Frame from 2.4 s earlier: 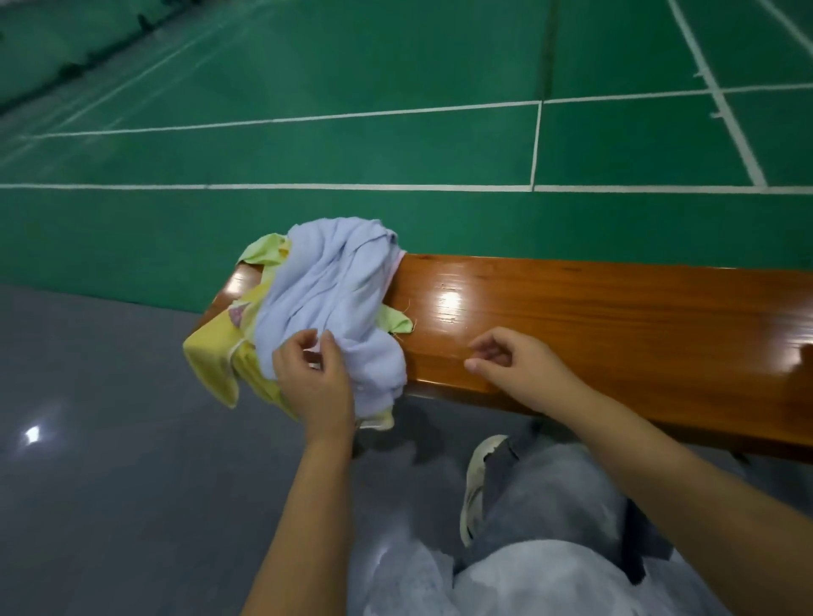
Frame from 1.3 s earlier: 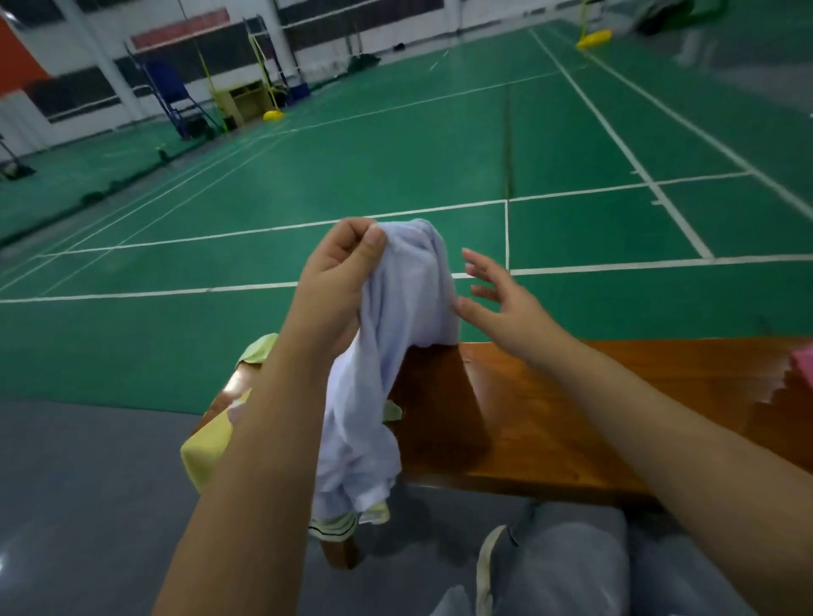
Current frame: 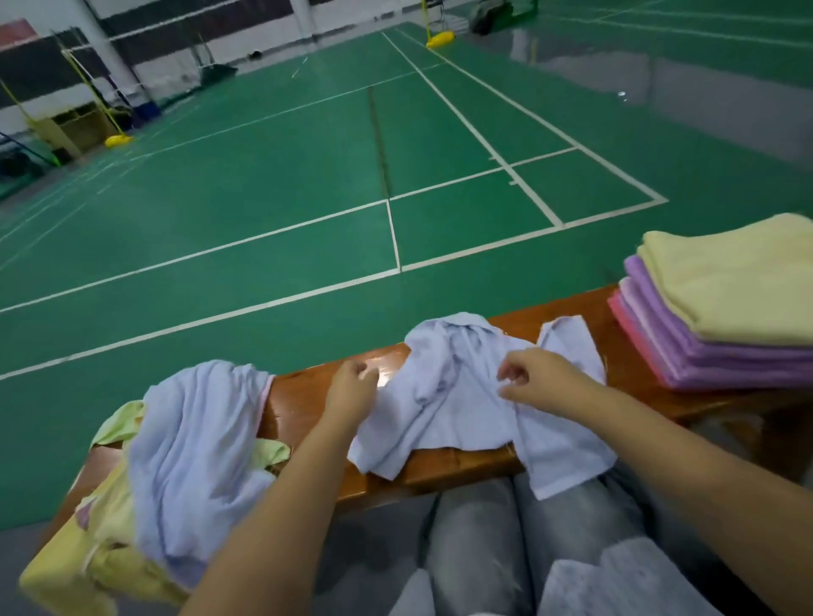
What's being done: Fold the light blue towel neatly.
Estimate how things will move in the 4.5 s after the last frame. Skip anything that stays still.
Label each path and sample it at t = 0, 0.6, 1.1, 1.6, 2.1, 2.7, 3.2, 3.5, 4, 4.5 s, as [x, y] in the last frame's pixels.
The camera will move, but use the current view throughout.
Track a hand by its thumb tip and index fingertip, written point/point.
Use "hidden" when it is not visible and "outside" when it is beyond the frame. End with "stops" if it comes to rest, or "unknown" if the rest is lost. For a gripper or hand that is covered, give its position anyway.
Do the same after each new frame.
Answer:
light blue towel: [476, 394] [470, 390] [474, 389] [482, 381] [483, 374] [487, 368] [493, 363] [487, 376] [485, 384] [470, 394]
left hand: [373, 367]/[363, 365] [360, 404]/[364, 418] [369, 401]/[361, 392] [430, 402]/[421, 389] [480, 397]/[472, 397] [482, 398]/[481, 395] [474, 397]/[490, 390] [441, 313]/[439, 307] [418, 341]/[414, 341] [377, 386]/[349, 386]
right hand: [500, 392]/[500, 380] [504, 367]/[504, 366] [480, 414]/[482, 395] [507, 380]/[506, 376] [487, 388]/[486, 386] [490, 387]/[490, 380] [496, 386]/[495, 378] [514, 376]/[516, 365] [539, 370]/[541, 360] [549, 333]/[541, 327]

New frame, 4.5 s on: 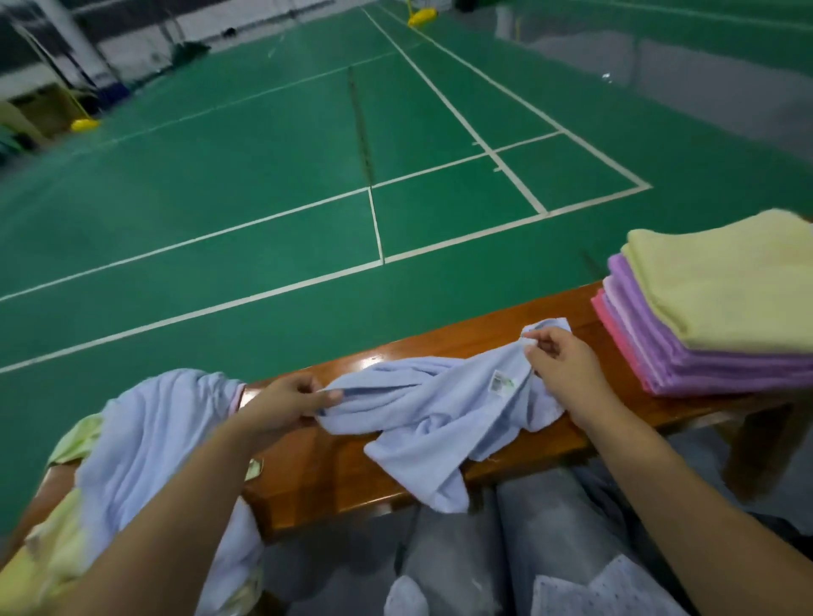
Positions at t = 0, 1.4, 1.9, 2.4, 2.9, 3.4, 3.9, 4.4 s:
light blue towel: [445, 409] [401, 291] [387, 291] [357, 276] [411, 404] [420, 424] [426, 424] [444, 431]
left hand: [347, 401]/[316, 402] [197, 260]/[191, 242] [183, 248]/[196, 253] [95, 210]/[159, 228] [358, 338]/[364, 348] [409, 383]/[427, 382] [426, 426]/[447, 391] [416, 386]/[423, 395]
right hand: [527, 341]/[519, 334] [557, 34]/[541, 21] [568, 75]/[552, 59] [564, 83]/[548, 67] [434, 297]/[429, 288] [419, 374]/[415, 359] [424, 398]/[423, 368] [433, 462]/[424, 440]

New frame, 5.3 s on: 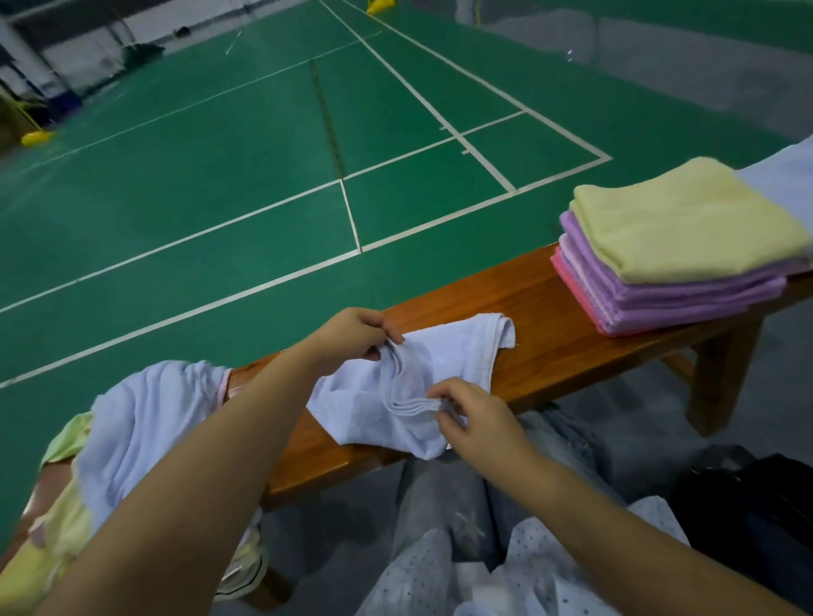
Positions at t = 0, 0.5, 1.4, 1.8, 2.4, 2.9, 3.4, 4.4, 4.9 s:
light blue towel: [413, 381] [391, 383] [309, 245] [363, 314] [390, 362] [409, 379] [419, 362] [470, 341] [727, 167]
left hand: [373, 341]/[397, 346] [349, 347]/[363, 337] [198, 112]/[203, 92] [257, 159]/[268, 158] [349, 381]/[346, 374] [358, 367]/[361, 360] [370, 376]/[343, 378] [411, 350]/[416, 353] [589, 229]/[590, 217]
right hand: [433, 406]/[425, 396] [459, 340]/[454, 330] [435, 3]/outside [422, 88]/[414, 68] [481, 314]/[471, 300] [467, 317]/[460, 308] [472, 333]/[491, 315] [501, 296]/[495, 292] [769, 124]/[732, 125]

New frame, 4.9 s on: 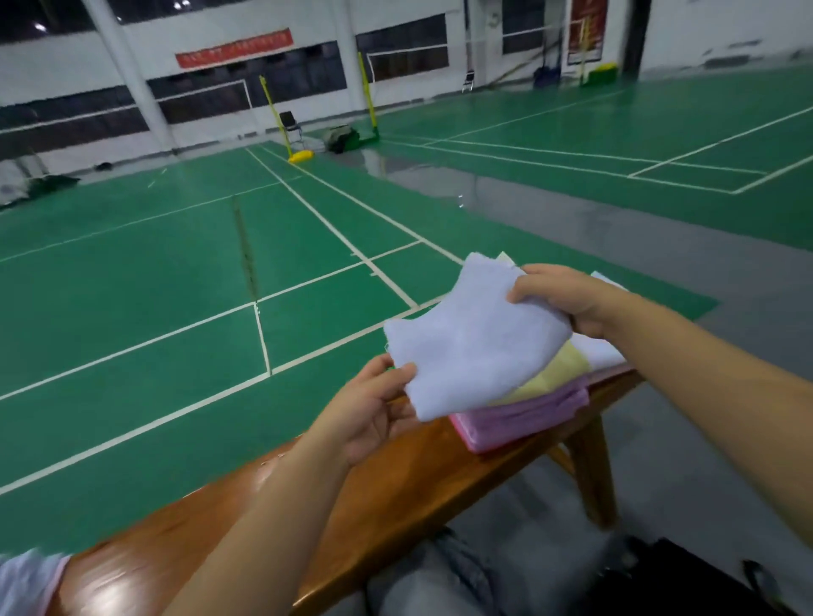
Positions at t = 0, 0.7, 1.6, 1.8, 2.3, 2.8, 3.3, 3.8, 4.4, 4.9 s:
light blue towel: [476, 337] [611, 271] [511, 319] stops
light blue towel: [28, 584] [28, 584] [28, 584] [28, 584] [28, 584] outside outside [111, 596] [335, 495] [333, 495]
left hand: [418, 372]/[421, 360] [561, 298]/[562, 284] [381, 386]/[381, 381] [269, 489]/[272, 482] outside outside outside outside [229, 551]/[247, 514] [246, 549]/[239, 552]
right hand: [512, 298]/[498, 294] [634, 252]/[643, 249] [424, 346]/[417, 320] [325, 450]/[317, 430] outside outside outside [193, 489]/[184, 495] [352, 416]/[336, 427] [375, 398]/[360, 411]

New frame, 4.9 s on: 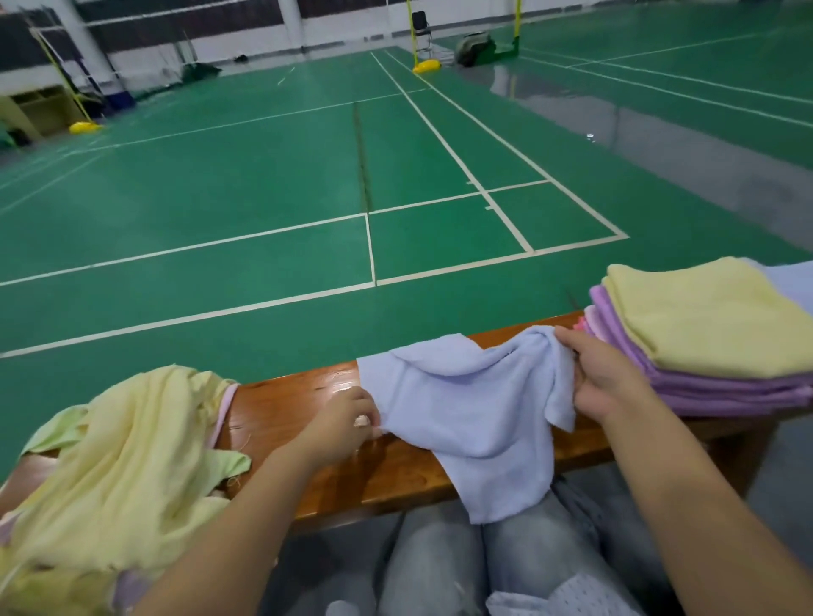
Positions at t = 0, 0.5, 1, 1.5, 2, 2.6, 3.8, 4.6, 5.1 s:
light blue towel: [476, 409] [436, 433] [439, 450] [426, 445] [426, 453] [425, 450] [447, 452] [441, 413] [438, 426]
left hand: [383, 429]/[380, 429] [517, 515]/[509, 517] [394, 410]/[397, 402] [402, 470]/[410, 486] [288, 423]/[302, 403] [299, 393]/[304, 405] [372, 376]/[368, 386] [349, 318]/[347, 332] [338, 348]/[343, 364]
right hand: [548, 329]/[532, 336] [491, 361]/[492, 370] [479, 436]/[482, 399] [503, 384]/[501, 368] [469, 357]/[468, 354] [496, 388]/[510, 377] [491, 375]/[489, 373] [503, 356]/[510, 347] [537, 334]/[537, 337]

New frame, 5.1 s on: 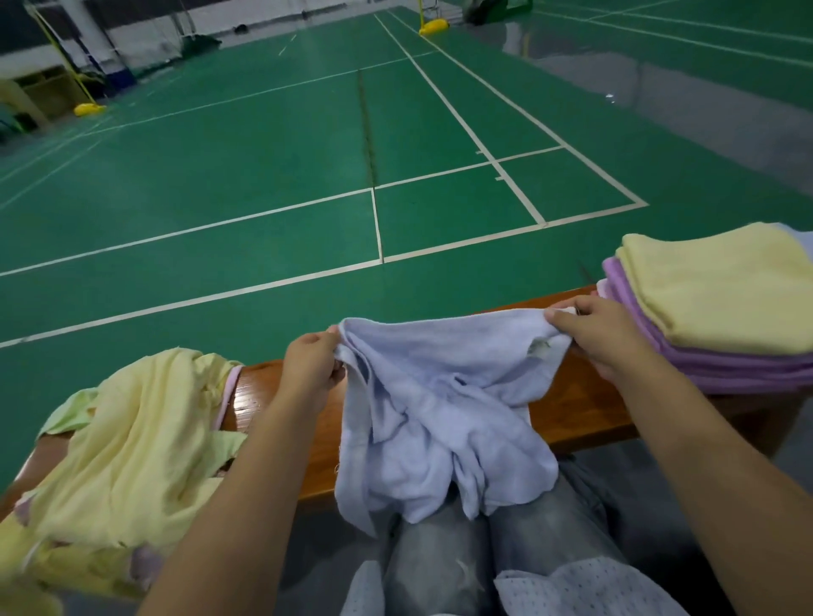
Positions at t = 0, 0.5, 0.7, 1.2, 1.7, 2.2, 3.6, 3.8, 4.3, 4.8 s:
light blue towel: [442, 406] [430, 400] [431, 401] [435, 408] [437, 430] [434, 423] [404, 208] [490, 234] [563, 280] [583, 266]
left hand: [336, 329]/[341, 346] [441, 425]/[450, 425] [435, 424]/[441, 419] [426, 404]/[441, 404] [393, 409]/[408, 390] [306, 355]/[313, 349] [113, 168]/[113, 170] [232, 243]/[227, 227] [542, 397]/[502, 330] [573, 397]/[554, 338]
right hand: [545, 311]/[544, 314] [460, 413]/[449, 400] [449, 430]/[441, 424] [462, 424]/[445, 401] [495, 402]/[484, 396] [512, 384]/[500, 382] [571, 40]/[557, 37] [510, 63]/[490, 77] [572, 84]/[547, 101] [609, 62]/[573, 77]

